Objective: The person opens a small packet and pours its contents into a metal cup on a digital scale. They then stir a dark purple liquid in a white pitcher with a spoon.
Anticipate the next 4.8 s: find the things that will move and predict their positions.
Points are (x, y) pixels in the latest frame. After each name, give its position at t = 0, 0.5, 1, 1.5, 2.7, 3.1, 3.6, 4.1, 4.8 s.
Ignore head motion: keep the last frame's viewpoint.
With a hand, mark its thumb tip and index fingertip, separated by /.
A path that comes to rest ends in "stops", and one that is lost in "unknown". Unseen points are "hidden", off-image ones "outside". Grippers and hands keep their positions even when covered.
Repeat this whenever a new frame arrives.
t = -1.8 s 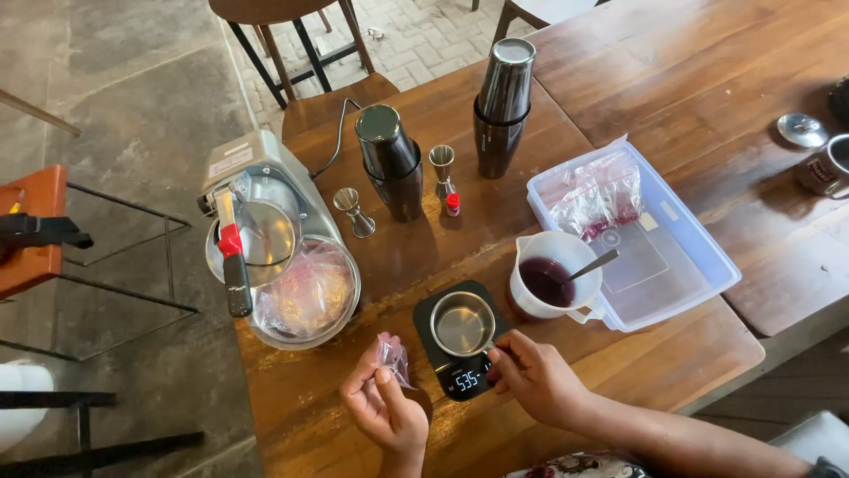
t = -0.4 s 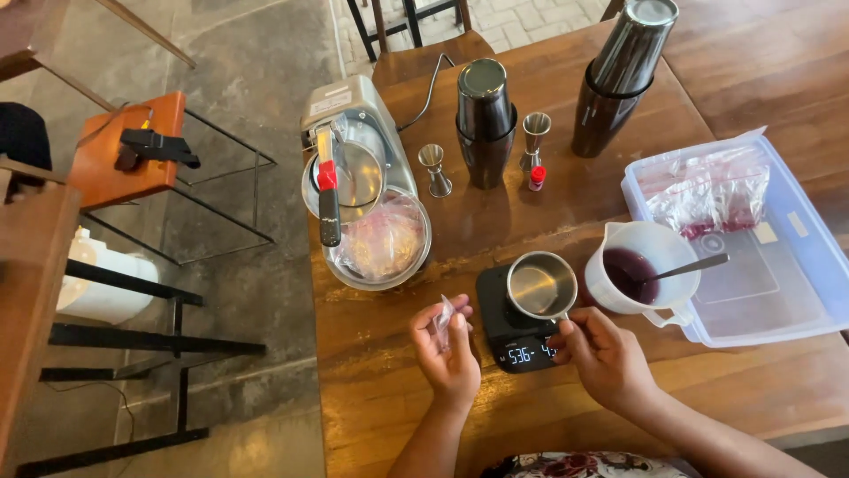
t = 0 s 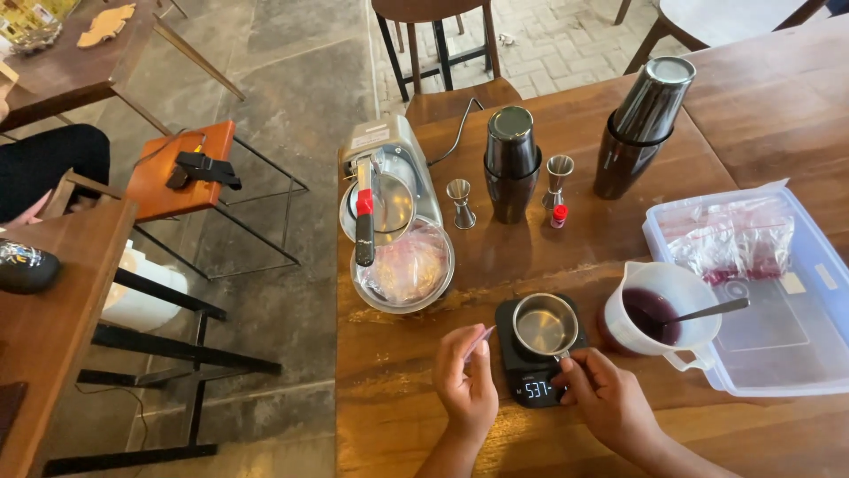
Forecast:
small clear zip packet: (478, 344) (528, 363) (604, 388) (623, 343) (620, 323) (628, 325) (615, 315) (626, 315) (637, 324)
left hand: (478, 344)/(483, 329) (541, 362)/(526, 353) (640, 422)/(614, 372) (610, 347)/(605, 343) (621, 326)/(613, 322) (622, 322)/(618, 327) (613, 313)/(606, 311) (608, 314)/(606, 313) (624, 325)/(618, 328)
right hand: (565, 364)/(563, 377) (587, 398)/(592, 378) (631, 381)/(631, 368) (615, 366)/(611, 344) (635, 329)/(640, 326) (637, 330)/(648, 328) (633, 322)/(643, 312) (649, 310)/(650, 311) (638, 337)/(640, 331)

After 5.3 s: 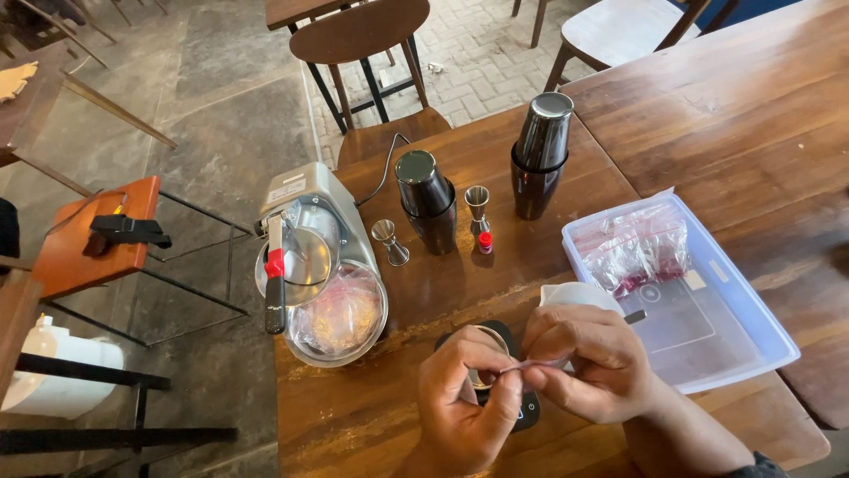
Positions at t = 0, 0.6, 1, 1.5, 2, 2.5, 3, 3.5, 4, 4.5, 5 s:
small clear zip packet: (528, 366) (521, 368) (520, 370) (523, 359) (509, 364) (525, 374) (524, 360) (516, 356) (519, 347) (454, 344) (445, 369)
left hand: (515, 371)/(512, 375) (498, 367)/(502, 366) (517, 369)/(505, 371) (518, 361)/(511, 360) (492, 361)/(488, 375) (505, 382)/(493, 380) (521, 378)/(508, 372) (493, 355)/(492, 357) (509, 353)/(511, 366) (448, 351)/(452, 351) (430, 363)/(432, 338)
right hand: (527, 373)/(539, 369) (533, 366)/(540, 358) (534, 372)/(542, 366) (535, 365)/(532, 356) (511, 367)/(529, 364) (539, 411)/(577, 374) (534, 362)/(534, 360) (527, 379)/(516, 342) (517, 353)/(506, 329) (706, 219)/(822, 86) (693, 21)/(698, 39)

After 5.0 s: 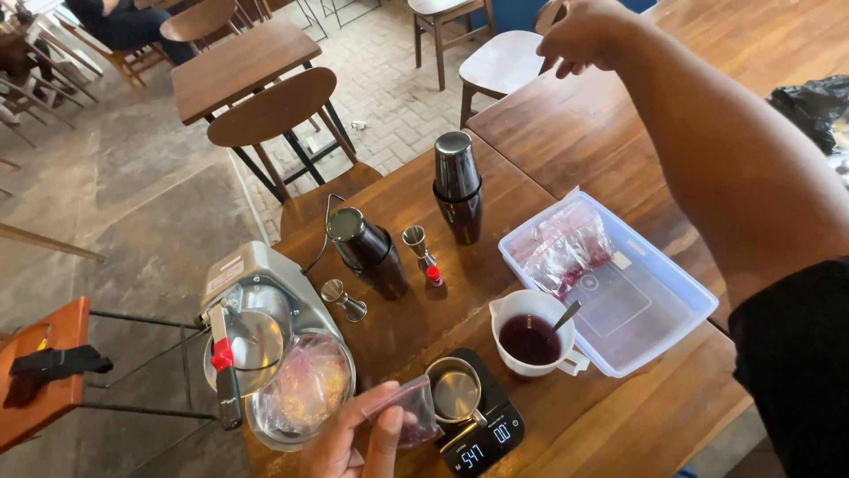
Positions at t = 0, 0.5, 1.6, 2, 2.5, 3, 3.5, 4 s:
small clear zip packet: (409, 412) (413, 413) (459, 409) (476, 408) (482, 399) (473, 391) (477, 385) (472, 383)
left hand: (391, 410)/(390, 385) (400, 410)/(408, 399) (444, 457)/(478, 449) (471, 414)/(475, 409) (471, 397)/(469, 394) (463, 389)/(463, 397) (473, 383)/(470, 388) (465, 386)/(462, 394)
right hand: (539, 56)/(549, 68) (501, 326)/(458, 260) (510, 429)/(506, 445) (494, 420)/(485, 393) (485, 397)/(492, 390) (484, 389)/(489, 380) (483, 376)/(493, 371) (487, 379)/(490, 374)

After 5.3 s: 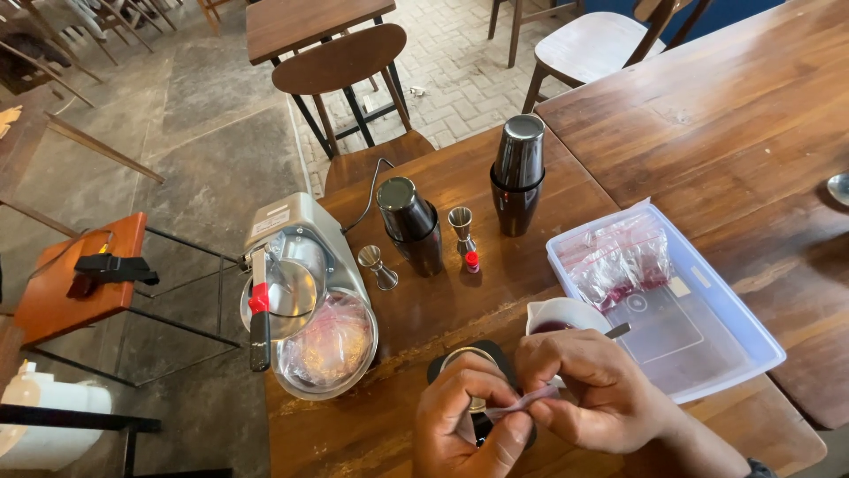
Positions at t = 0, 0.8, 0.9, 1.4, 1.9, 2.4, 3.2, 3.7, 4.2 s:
small clear zip packet: (524, 404) (515, 401) (516, 406) (520, 394) (512, 385) (515, 376) (499, 369) (492, 358) (499, 378)
left hand: (526, 407)/(515, 409) (501, 397)/(494, 403) (498, 397)/(492, 403) (518, 400)/(507, 399) (503, 389)/(500, 392) (493, 373)/(490, 380) (495, 374)/(498, 370) (478, 359)/(476, 350) (502, 382)/(493, 371)
right hand: (534, 405)/(542, 399) (535, 404)/(565, 390) (533, 427)/(555, 402) (533, 392)/(539, 389) (520, 393)/(529, 383) (524, 372)/(540, 370) (518, 376)/(502, 351) (501, 367)/(487, 336) (512, 376)/(505, 361)

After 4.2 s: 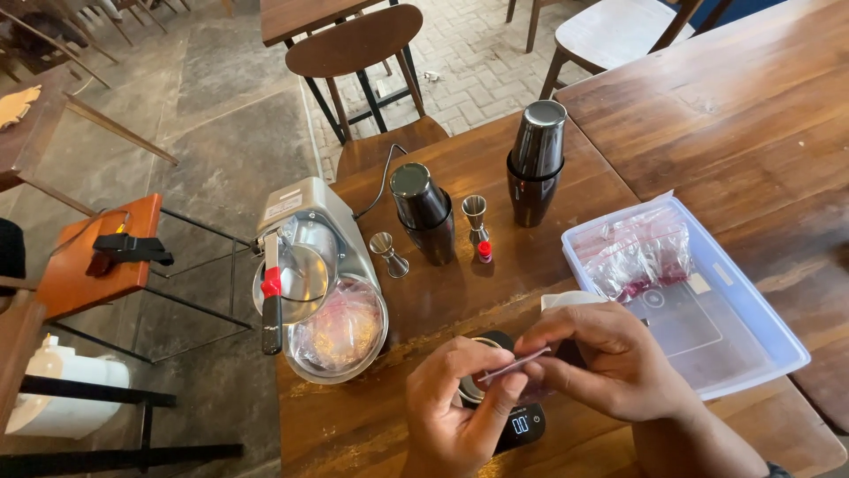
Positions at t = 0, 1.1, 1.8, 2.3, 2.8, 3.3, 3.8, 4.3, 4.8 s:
small clear zip packet: (515, 370) (509, 369) (504, 357) (500, 364) (512, 356) (511, 358) (512, 377) (516, 392) (531, 418)
left hand: (518, 375)/(509, 363) (501, 363)/(499, 360) (503, 358)/(500, 361) (496, 365)/(489, 366) (492, 356)/(492, 352) (485, 367)/(487, 366) (485, 378)/(488, 379) (536, 410)/(522, 387) (531, 416)/(523, 428)
right hand: (529, 369)/(521, 353) (525, 370)/(513, 348) (516, 361)/(520, 358) (515, 368)/(514, 363) (537, 347)/(537, 348) (526, 339)/(522, 339) (520, 368)/(524, 364) (539, 377)/(545, 372) (540, 428)/(580, 416)

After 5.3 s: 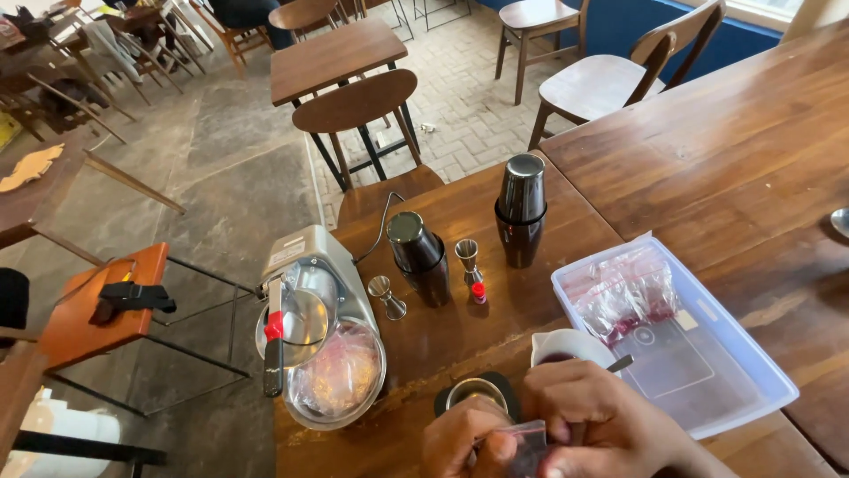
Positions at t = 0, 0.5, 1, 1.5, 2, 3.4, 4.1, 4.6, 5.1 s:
small clear zip packet: (523, 447) (496, 405) (473, 376) (508, 409) (490, 420) (498, 411) (496, 406) (498, 405) (503, 417)
left hand: (507, 436)/(514, 444) (483, 407)/(499, 397) (445, 360)/(468, 354) (485, 410)/(485, 411) (465, 418)/(467, 414) (491, 414)/(489, 415) (488, 412)/(489, 410) (491, 407)/(491, 408) (491, 413)/(479, 414)
right hand: (546, 465)/(569, 441) (509, 395)/(511, 411) (508, 359)/(491, 303) (509, 421)/(526, 416) (513, 431)/(491, 372) (504, 416)/(508, 409) (505, 414)/(504, 403) (505, 408)/(504, 402) (515, 409)/(526, 407)

